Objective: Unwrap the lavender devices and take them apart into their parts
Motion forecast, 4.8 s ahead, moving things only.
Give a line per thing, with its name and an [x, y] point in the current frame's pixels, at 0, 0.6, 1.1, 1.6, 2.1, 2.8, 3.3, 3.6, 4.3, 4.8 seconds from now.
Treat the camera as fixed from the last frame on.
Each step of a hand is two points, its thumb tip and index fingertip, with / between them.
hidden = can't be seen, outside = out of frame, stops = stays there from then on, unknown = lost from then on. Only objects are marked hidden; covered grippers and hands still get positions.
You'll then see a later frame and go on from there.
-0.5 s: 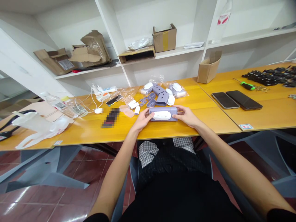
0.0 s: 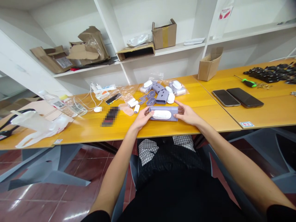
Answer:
left hand: [155, 111]/[156, 108] [155, 112]/[155, 108] [155, 112]/[155, 109] [157, 113]/[156, 109] [158, 117]/[155, 112] [158, 116]/[150, 112] [157, 114]/[153, 116] [158, 117]/[157, 114] [160, 118]/[159, 119] [158, 117]/[156, 121]
right hand: [172, 115]/[171, 100] [174, 118]/[170, 107] [174, 119]/[168, 108] [175, 118]/[173, 109] [180, 118]/[177, 109] [178, 116]/[177, 109] [177, 114]/[176, 108] [178, 115]/[176, 108] [179, 116]/[178, 108] [178, 117]/[176, 109]

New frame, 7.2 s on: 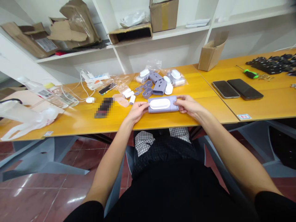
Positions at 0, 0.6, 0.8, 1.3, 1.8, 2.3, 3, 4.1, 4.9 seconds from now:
lavender device body with white oval top: [160, 105] [160, 105] [160, 105] [158, 103] [160, 109] [162, 113] stops
lavender end cap: [174, 104] [176, 104] [177, 104] [194, 97] [195, 98] [186, 99] [186, 99] [186, 99] [173, 101]
metal coil spring: hidden hidden hidden [179, 100] [181, 100] [173, 99] [173, 99] [173, 99] [160, 102]
small flat lavender plate: hidden hidden hidden [169, 102] [171, 104] [163, 98] [163, 98] [163, 98] [150, 103]
left hand: [152, 104]/[150, 106] [152, 105]/[149, 107] [151, 105]/[147, 103] [147, 102]/[143, 101] [149, 105]/[151, 103] [149, 104]/[151, 106] [149, 108]/[150, 103] [149, 108]/[148, 102] [148, 109]/[151, 98]
right hand: [172, 105]/[174, 99] [173, 105]/[176, 102] [174, 105]/[178, 103] [192, 97]/[195, 94] [194, 96]/[195, 93] [190, 92]/[188, 98] [192, 99]/[190, 94] [194, 100]/[188, 89] [173, 106]/[169, 98]

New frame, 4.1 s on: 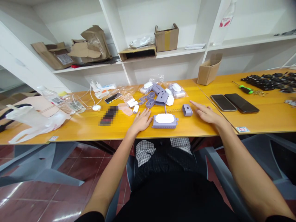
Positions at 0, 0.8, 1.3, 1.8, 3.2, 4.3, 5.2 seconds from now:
lavender end cap: [187, 110] [175, 112] [174, 112] [175, 111] [184, 106] [165, 106] [168, 106]
metal coil spring: [174, 109] [162, 112] [161, 113] [161, 113] [156, 112] [154, 109] [159, 113]
small flat lavender plate: [165, 109] [153, 113] [152, 114] [151, 114] [143, 113] [144, 113] [149, 112]
left hand: [152, 118]/[151, 111] [151, 119]/[154, 109] [152, 118]/[153, 110] [153, 118]/[153, 111] [150, 112]/[145, 113] [151, 115]/[149, 111] [153, 118]/[149, 111]
right hand: [195, 111]/[189, 101] [175, 116]/[171, 109] [175, 117]/[169, 110] [175, 117]/[170, 109] [183, 111]/[187, 100] [169, 107]/[169, 106] [169, 112]/[168, 111]

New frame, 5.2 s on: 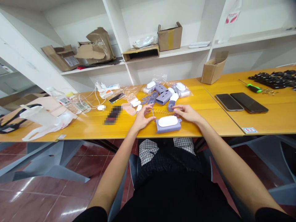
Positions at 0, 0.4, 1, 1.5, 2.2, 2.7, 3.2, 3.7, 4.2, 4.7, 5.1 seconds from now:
left hand: [156, 118]/[152, 110] [155, 117]/[153, 109] [156, 116]/[153, 107] [153, 115]/[152, 116] [153, 116]/[154, 110] [152, 115]/[154, 114] [155, 119]/[154, 112] [155, 119]/[154, 112] [155, 119]/[154, 112] [155, 119]/[156, 112] [156, 117]/[159, 110]
right hand: [172, 111]/[171, 110] [172, 114]/[171, 115] [175, 112]/[176, 111] [174, 113]/[173, 111] [176, 117]/[167, 115] [181, 113]/[177, 110] unknown

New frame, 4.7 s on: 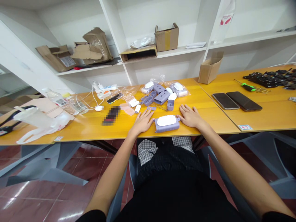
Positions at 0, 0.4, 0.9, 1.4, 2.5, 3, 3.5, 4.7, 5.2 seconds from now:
lavender device body with white oval top: [167, 123] [167, 123] [166, 119] [167, 119] [168, 116] stops
left hand: [153, 119]/[154, 112] [155, 117]/[157, 110] [161, 127]/[158, 111] [163, 127]/[160, 113] [164, 125]/[161, 111] stops
right hand: [177, 115]/[178, 108] [176, 115]/[178, 108] [177, 114]/[177, 108] [177, 115]/[177, 109] [179, 114]/[176, 110] [179, 114]/[176, 110] [179, 112]/[175, 111] [171, 116]/[168, 112] [171, 114]/[169, 114]

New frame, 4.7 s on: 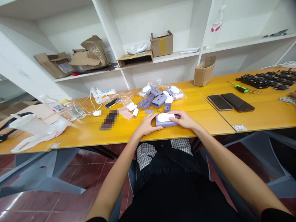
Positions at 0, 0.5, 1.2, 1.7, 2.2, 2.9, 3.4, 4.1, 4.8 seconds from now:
right hand: [168, 118]/[166, 115] [169, 117]/[166, 117] [171, 116]/[171, 118] [171, 114]/[170, 113] [168, 118]/[168, 116] [168, 126]/[165, 109] [167, 127]/[165, 109] [168, 118]/[167, 119] [170, 117]/[170, 119]

